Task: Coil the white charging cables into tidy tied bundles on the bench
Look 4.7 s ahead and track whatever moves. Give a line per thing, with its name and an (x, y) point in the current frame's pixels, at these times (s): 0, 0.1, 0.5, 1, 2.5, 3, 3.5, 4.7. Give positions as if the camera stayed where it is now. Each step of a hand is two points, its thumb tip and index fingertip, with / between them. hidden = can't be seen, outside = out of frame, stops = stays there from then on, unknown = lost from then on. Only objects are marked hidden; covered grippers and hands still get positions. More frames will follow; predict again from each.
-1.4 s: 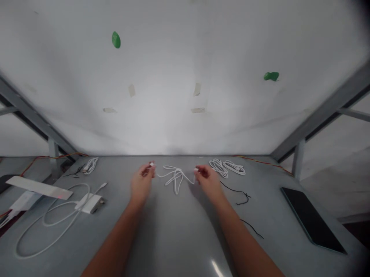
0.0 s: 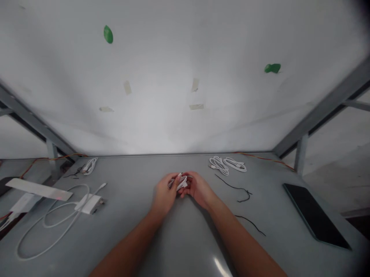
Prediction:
white charging cable: (182, 183) (183, 183) (185, 182) (180, 180) (175, 180) (177, 181) (174, 179) (179, 178)
black twist tie: (251, 222) (251, 222) (251, 222) (251, 223) (173, 181) (176, 181) (176, 180) (179, 177)
left hand: (179, 176)/(182, 177) (181, 177)/(184, 177) (180, 176)/(185, 180) (177, 175)/(180, 180) (173, 176)/(174, 185) (173, 179)/(178, 179) (172, 179)/(174, 179) (178, 175)/(176, 183)
right hand: (185, 173)/(182, 176) (185, 170)/(183, 177) (187, 170)/(186, 175) (260, 228)/(262, 226) (177, 184)/(172, 188) (181, 182)/(176, 184) (182, 182)/(176, 184) (185, 179)/(182, 181)

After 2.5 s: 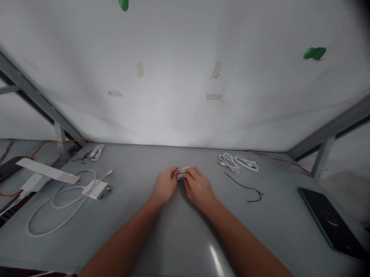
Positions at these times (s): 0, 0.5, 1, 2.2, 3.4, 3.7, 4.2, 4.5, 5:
black twist tie: (182, 175) (184, 174) (184, 174) (188, 171) (182, 171) stops
left hand: (180, 170)/(181, 178) (180, 172)/(185, 173) (179, 172)/(181, 172) (187, 169)/(184, 176) (169, 169)/(170, 161) stops
right hand: (185, 178)/(179, 181) (188, 176)/(183, 178) (189, 176)/(183, 178) (193, 173)/(190, 175) (195, 172)/(193, 161) stops

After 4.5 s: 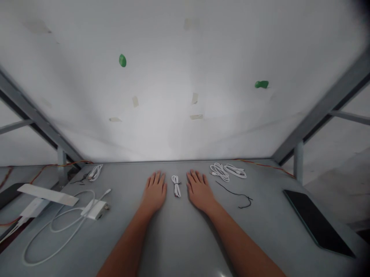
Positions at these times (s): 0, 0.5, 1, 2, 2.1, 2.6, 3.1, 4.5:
white charging cable: (176, 186) (176, 186) (176, 186) (131, 176) (122, 178) stops
white charging cable: (220, 171) (220, 171) (220, 171) (204, 168) (183, 174) (176, 178) (173, 181) (184, 202)
left hand: (164, 184)/(165, 174) (164, 184)/(164, 174) (164, 184)/(164, 174) (141, 182)/(145, 180) (137, 178)/(140, 175) (174, 184)/(173, 192) (150, 179)/(151, 178) (179, 184)/(180, 184)
right hand: (189, 184)/(187, 174) (189, 184)/(187, 174) (188, 184)/(187, 174) (199, 180)/(201, 173) (187, 183)/(184, 176) (183, 186)/(183, 184) (197, 181)/(201, 181) (187, 184)/(182, 182)

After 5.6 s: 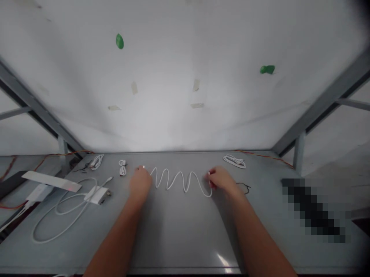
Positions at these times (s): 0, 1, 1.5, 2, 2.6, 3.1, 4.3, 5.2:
white charging cable: (176, 181) (182, 179) (187, 178) (184, 172) (176, 166) (178, 169) hidden hidden
black twist tie: (248, 190) (248, 190) (248, 190) (243, 192) (187, 162) (183, 178) hidden hidden
left hand: (144, 172)/(148, 174) (182, 170)/(184, 172) (185, 172)/(186, 183) (180, 169)/(181, 174) (173, 164)/(173, 175) (177, 168)/(175, 176) (176, 178)/(182, 180) (177, 174)/(182, 179)
right hand: (204, 178)/(207, 179) (183, 165)/(179, 174) (187, 165)/(189, 170) (243, 190)/(245, 191) (191, 166)/(188, 166) (182, 174)/(177, 178) stops

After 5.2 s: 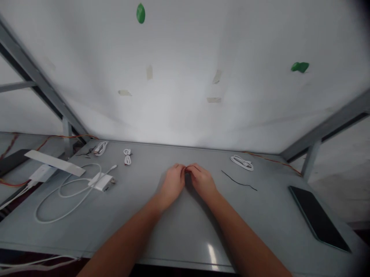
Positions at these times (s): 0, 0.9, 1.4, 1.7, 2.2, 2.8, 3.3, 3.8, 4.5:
left hand: (184, 170)/(189, 174) (183, 172)/(189, 172) (187, 174)/(191, 174) (188, 175)/(191, 175) (187, 174)/(189, 175) (184, 175)/(188, 174) (191, 172)/(190, 163) (186, 175)/(189, 176) (194, 176)/(189, 183)
right hand: (191, 171)/(183, 173) (191, 173)/(187, 170) (190, 171)/(189, 170) (191, 171)/(189, 170) (192, 171)/(187, 171) (192, 170)/(187, 171) (196, 168)/(192, 171) (193, 169)/(193, 173) (192, 176)/(191, 180)

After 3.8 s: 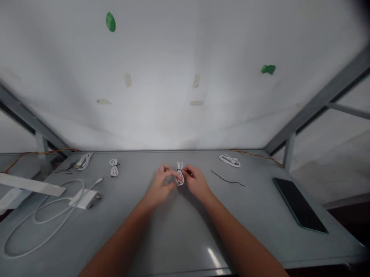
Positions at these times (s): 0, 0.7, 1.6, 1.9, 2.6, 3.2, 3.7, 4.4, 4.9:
white charging cable: (180, 174) (178, 179) (173, 169) (173, 169) (173, 169) (136, 167) (119, 173) stops
white charging cable: (230, 160) (230, 160) (230, 160) (230, 160) (230, 160) (217, 160) (177, 174) (179, 172) (182, 170)
black twist tie: (180, 170) (180, 178) (119, 172) stops
left hand: (176, 180)/(179, 180) (183, 181)/(180, 188) (162, 172)/(162, 163) (162, 172)/(162, 163) (161, 172)/(162, 163) (149, 173)/(151, 169) (171, 177)/(174, 168) (170, 175)/(175, 173) unknown
right hand: (183, 173)/(183, 177) (183, 180)/(182, 184) (183, 172)/(182, 163) (183, 172)/(182, 163) (183, 172)/(181, 163) (220, 163)/(217, 159) (179, 177)/(173, 170) (176, 174)/(174, 167) (181, 170)/(182, 164)

